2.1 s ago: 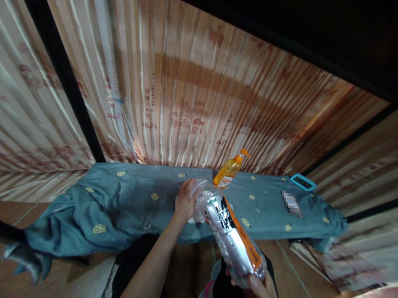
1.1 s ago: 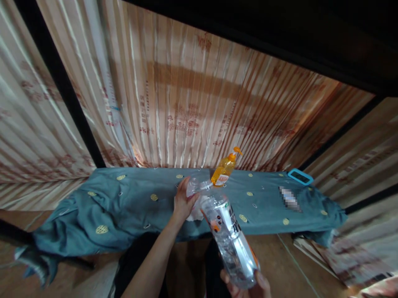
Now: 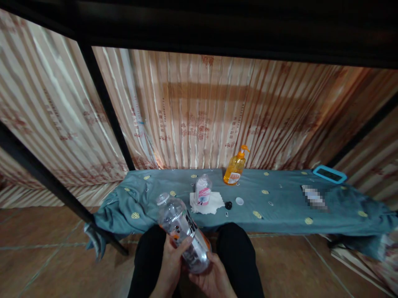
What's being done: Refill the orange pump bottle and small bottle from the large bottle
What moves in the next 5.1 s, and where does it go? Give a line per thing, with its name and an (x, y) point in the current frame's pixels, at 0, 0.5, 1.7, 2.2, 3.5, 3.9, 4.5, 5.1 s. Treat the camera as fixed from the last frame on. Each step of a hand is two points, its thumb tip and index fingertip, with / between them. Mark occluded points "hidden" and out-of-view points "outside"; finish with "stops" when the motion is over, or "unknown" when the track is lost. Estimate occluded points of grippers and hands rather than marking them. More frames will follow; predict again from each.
large clear bottle with silver and orange label: (183, 233) (175, 211) (176, 193) stops
black bottle cap: (228, 205) (228, 205) (220, 179) (204, 176) stops
left hand: (189, 237)/(182, 230) (185, 217)/(174, 211) (176, 204)/(161, 194) (208, 192)/(198, 175) (209, 190)/(204, 177) stops
right hand: (208, 252)/(194, 250) (209, 241)/(207, 231) (218, 184)/(216, 177) (208, 179)/(202, 176) (206, 181)/(202, 176) (203, 179)/(205, 176) stops

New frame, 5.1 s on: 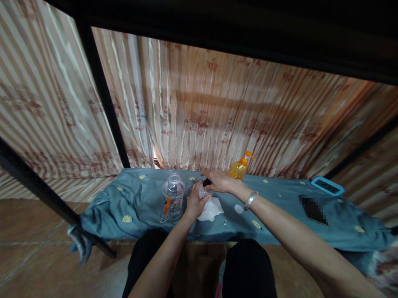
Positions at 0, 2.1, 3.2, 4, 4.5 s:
small clear bottle with pink label: (203, 195) (212, 199) (212, 191) (240, 187) (240, 185)
black bottle cap: (206, 182) (217, 186) (219, 176) (248, 173) (248, 172)
white paper tissue: (211, 209) hidden (213, 210) (223, 214) (223, 214)
left hand: (209, 196)/(204, 181) (215, 201)/(211, 185) (216, 190)/(209, 175) (219, 204)/(212, 188) (192, 227)/(186, 211)

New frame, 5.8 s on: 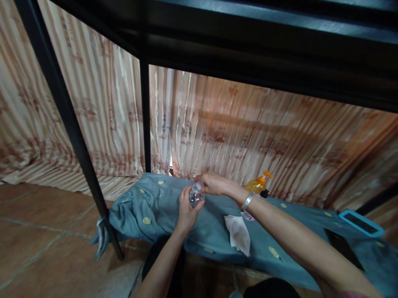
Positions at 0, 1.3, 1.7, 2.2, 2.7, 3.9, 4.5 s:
large clear bottle with silver and orange label: (195, 198) (192, 203) (191, 201) (198, 203) (198, 204) (183, 192) (184, 191)
white bottle cap: (198, 185) (197, 186) (196, 185) (203, 186) (204, 187) (187, 176) (187, 176)
white paper tissue: (238, 233) (230, 223) (232, 222) (208, 201) (210, 229) (201, 218) (227, 225)
left hand: (201, 200)/(192, 187) (202, 208)/(185, 189) (199, 210)/(187, 196) (205, 213)/(195, 195) (204, 214)/(194, 196) (192, 199)/(180, 186) (192, 199)/(180, 185)
right hand: (201, 192)/(196, 186) (225, 220)/(232, 211) (234, 228)/(231, 220) (213, 185)/(205, 187) (213, 203)/(207, 213) (198, 217)/(195, 209) (227, 225)/(223, 218)

